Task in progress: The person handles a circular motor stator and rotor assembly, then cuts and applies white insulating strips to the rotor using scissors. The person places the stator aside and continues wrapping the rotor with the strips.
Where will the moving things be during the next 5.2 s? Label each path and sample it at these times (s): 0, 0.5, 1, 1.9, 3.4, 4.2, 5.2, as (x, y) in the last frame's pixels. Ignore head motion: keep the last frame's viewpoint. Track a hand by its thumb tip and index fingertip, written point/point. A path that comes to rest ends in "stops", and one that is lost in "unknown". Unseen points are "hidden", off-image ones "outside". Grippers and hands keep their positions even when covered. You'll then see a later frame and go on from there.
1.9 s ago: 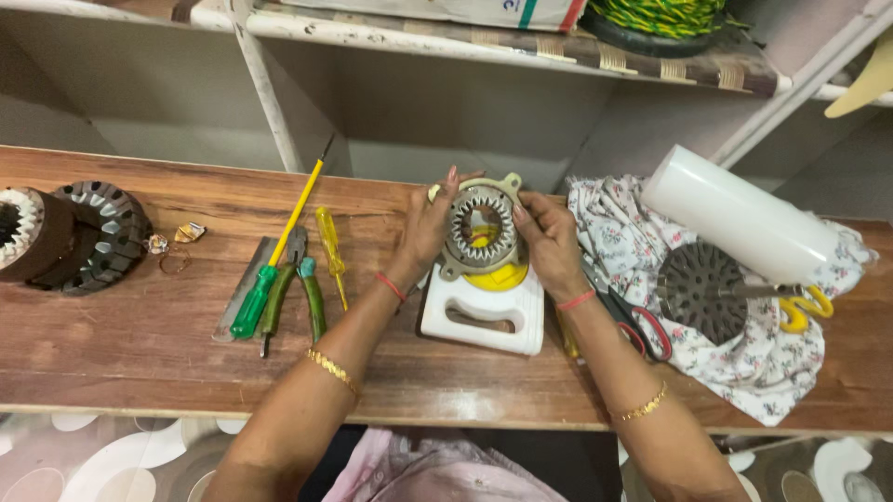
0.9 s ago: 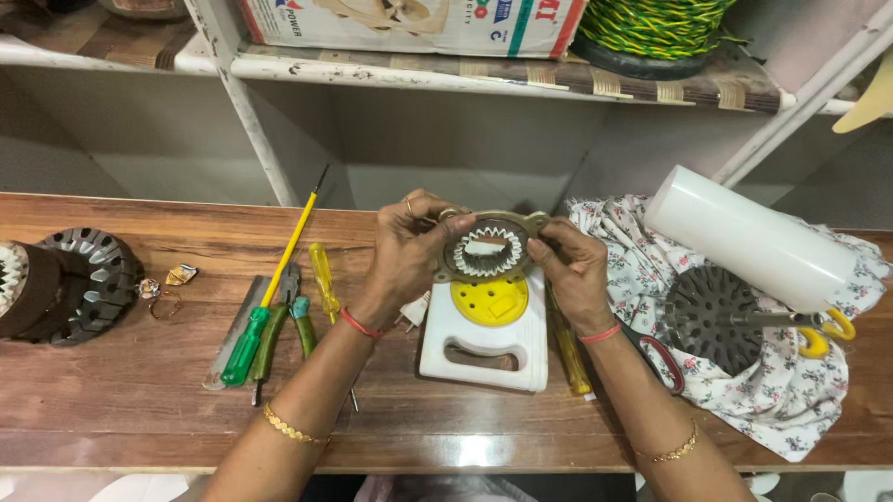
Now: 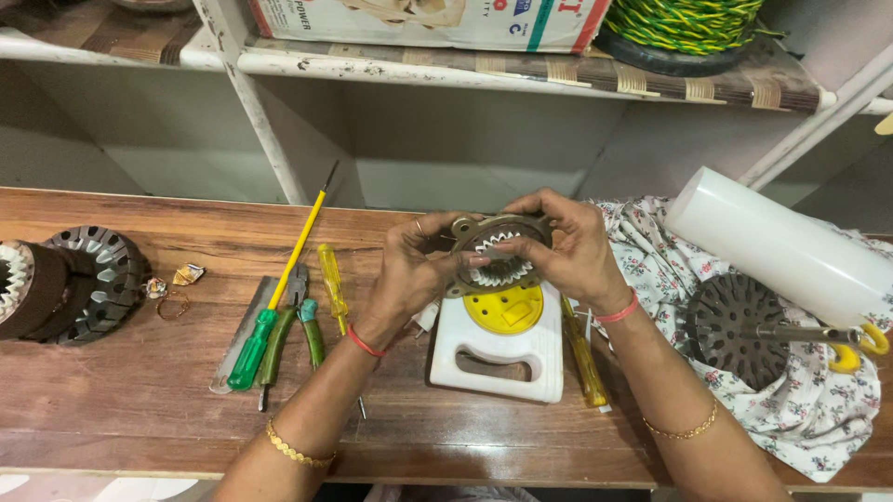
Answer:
left hand: (482, 260)/(479, 223) (478, 261)/(478, 224) (481, 258)/(479, 224) (484, 259)/(482, 223) (486, 258)/(482, 221) (483, 254)/(478, 215) (478, 219)/(478, 216)
right hand: (503, 247)/(506, 217) (501, 242)/(512, 220) (501, 257)/(510, 200) (517, 249)/(524, 183) (522, 234)/(533, 203) (530, 232)/(531, 209) (561, 224)/(554, 212)

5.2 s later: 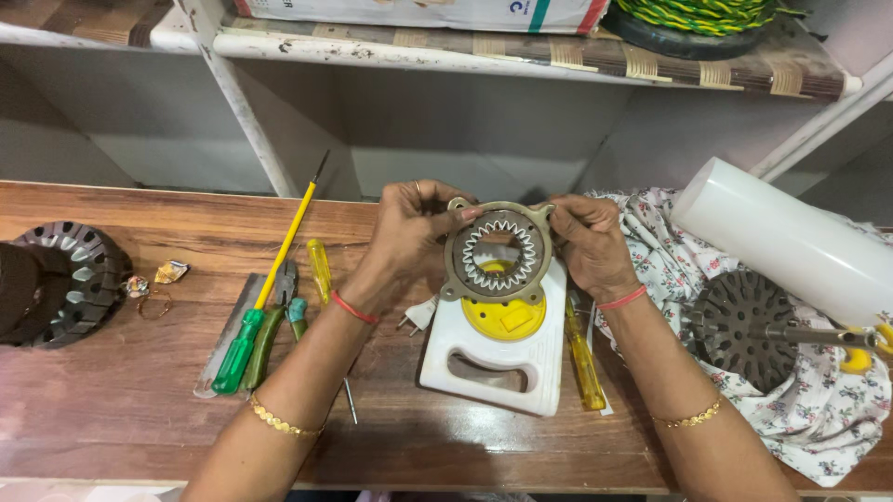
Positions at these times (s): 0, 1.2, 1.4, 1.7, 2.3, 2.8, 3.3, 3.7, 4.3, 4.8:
ring-shaped metal stator with white slot liners: (497, 252) (496, 234) (500, 234) (504, 230) (496, 231) (495, 231) (499, 234) (493, 234) (496, 239) (499, 258)
left hand: (470, 213)/(470, 209) (528, 176)/(511, 174) (523, 150)/(507, 175) (470, 208)/(475, 190) (460, 236)/(458, 211) (458, 237)/(456, 210) (461, 242)/(462, 213) (456, 237)/(456, 211) (453, 234)/(456, 213) (466, 242)/(459, 238)
right hand: (558, 216)/(550, 204) (540, 256)/(554, 242) (542, 258)/(562, 246) (544, 260)/(563, 248) (534, 265)/(540, 248) (534, 264)/(537, 248) (538, 265)/(539, 247) (531, 267)/(548, 253) (533, 275)/(529, 249) (530, 293)/(521, 271)

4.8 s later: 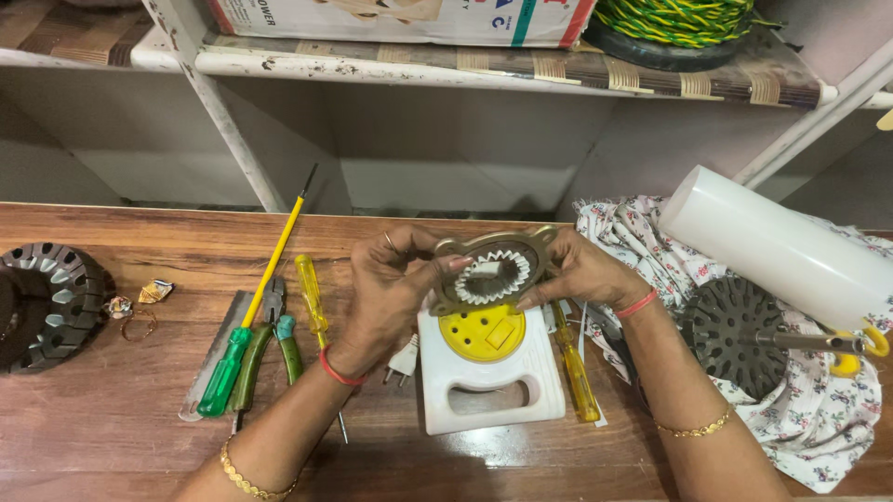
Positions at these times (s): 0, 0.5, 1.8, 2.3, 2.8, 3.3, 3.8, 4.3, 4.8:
ring-shaped metal stator with white slot liners: (491, 273) (485, 269) (484, 269) (485, 270) (485, 270) (485, 270) (484, 269) (485, 269) (476, 264)
left hand: (458, 259)/(450, 255) (454, 258)/(443, 253) (452, 258)/(449, 246) (454, 257)/(449, 247) (455, 258)/(450, 248) (454, 257)/(449, 246) (451, 256)/(446, 246) (452, 257)/(445, 246) (433, 232)/(437, 228)
right hand: (523, 307)/(514, 286) (525, 306)/(506, 273) (528, 274)/(519, 240) (527, 277)/(519, 243) (525, 280)/(518, 245) (523, 283)/(524, 250) (520, 278)/(523, 252) (523, 276)/(520, 245) (525, 251)/(524, 239)

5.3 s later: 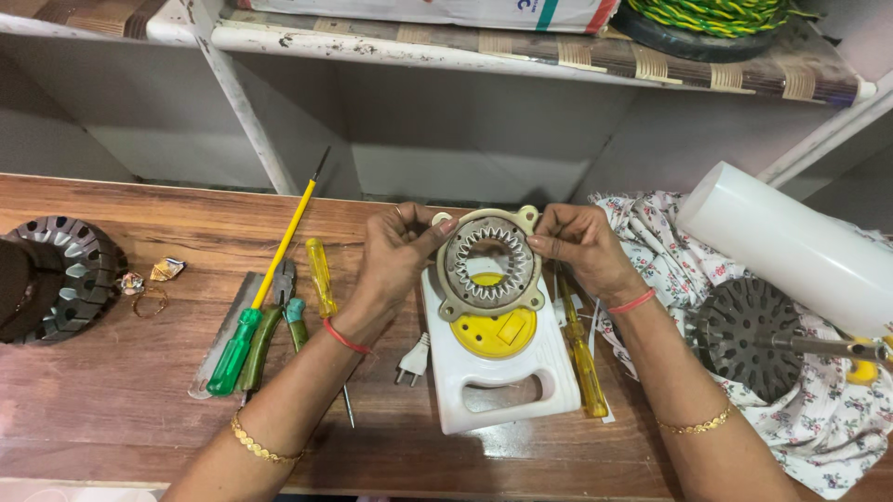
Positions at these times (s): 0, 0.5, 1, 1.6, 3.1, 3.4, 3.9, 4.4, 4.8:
ring-shaped metal stator with white slot liners: (488, 261) (488, 267) (485, 252) (417, 202) (149, 223) (133, 241) (128, 247) stops
dark slotted rotor disc with steel shaft: (749, 340) (749, 340) (749, 340) (737, 326) (474, 298) stops
left hand: (452, 222)/(451, 225) (451, 227)/(448, 230) (431, 220)/(433, 225) (367, 173)/(362, 176) (83, 217)/(59, 224) (64, 251)/(35, 266) (50, 268)/(7, 272) (54, 266)/(34, 261) (51, 258)/(30, 270)
right hand: (532, 243)/(539, 245) (536, 252)/(538, 252) (795, 307)/(837, 302) (849, 272)/(818, 313) (488, 265)/(486, 274) (488, 262)/(487, 279) (486, 259)/(484, 278) (486, 258)/(484, 276) (509, 265)/(491, 271)

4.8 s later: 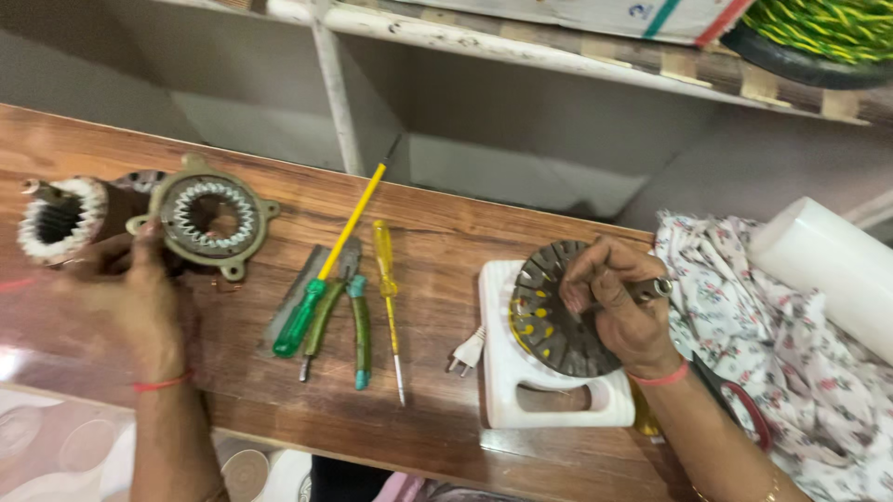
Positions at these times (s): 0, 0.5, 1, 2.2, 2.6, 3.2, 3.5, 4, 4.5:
dark slotted rotor disc with steel shaft: (572, 308) (580, 312) (572, 315) (506, 239) (516, 257) (519, 254) (514, 253) (545, 280) (634, 293)
white and yellow extension cord reel: (553, 347) (553, 347) (553, 347) (533, 349) (498, 322) (495, 326) (495, 326) (495, 326) (481, 309)
left hand: (153, 225)/(133, 234) (535, 326)/(487, 265) (535, 326)/(546, 285) (458, 237)/(456, 228) (484, 256)/(475, 222) (481, 259)/(477, 224) (489, 262)/(487, 229) (521, 295)/(530, 265) (517, 372)/(485, 255)
right hand: (605, 280)/(578, 283) (640, 353)/(620, 252) (612, 312)/(609, 273) (597, 389)/(570, 299) (541, 346)/(559, 287) (564, 313)/(565, 272) (561, 294)/(568, 265) (575, 295)/(574, 261) (668, 293)/(667, 271)

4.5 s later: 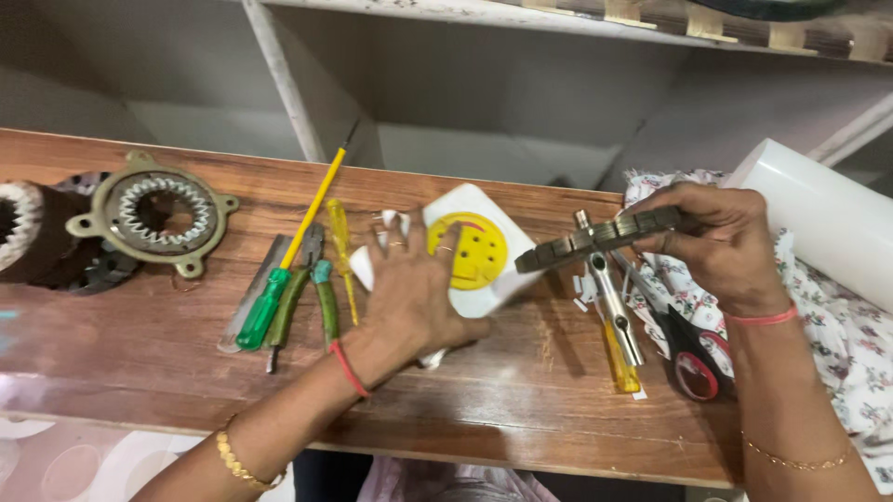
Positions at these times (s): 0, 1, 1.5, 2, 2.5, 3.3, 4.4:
dark slotted rotor disc with steel shaft: (597, 240) (509, 257) stops
white and yellow extension cord reel: (446, 272) (436, 251) stops
screwdriver with thick amber handle: (615, 340) (615, 340) (615, 340) (615, 340) (615, 340) (647, 325) (650, 327)
left hand: (489, 334)/(450, 219) (472, 333)/(434, 204) (480, 332)/(437, 213) (479, 332)/(430, 211) (490, 331)/(428, 207) (579, 436)/(589, 388) (584, 436)/(580, 399)
right hand: (633, 239)/(630, 216) (529, 228)/(519, 214) (514, 239)/(503, 190) (618, 171)/(582, 182) (627, 281)/(635, 264) (623, 296)/(622, 274) (606, 293)/(616, 279)

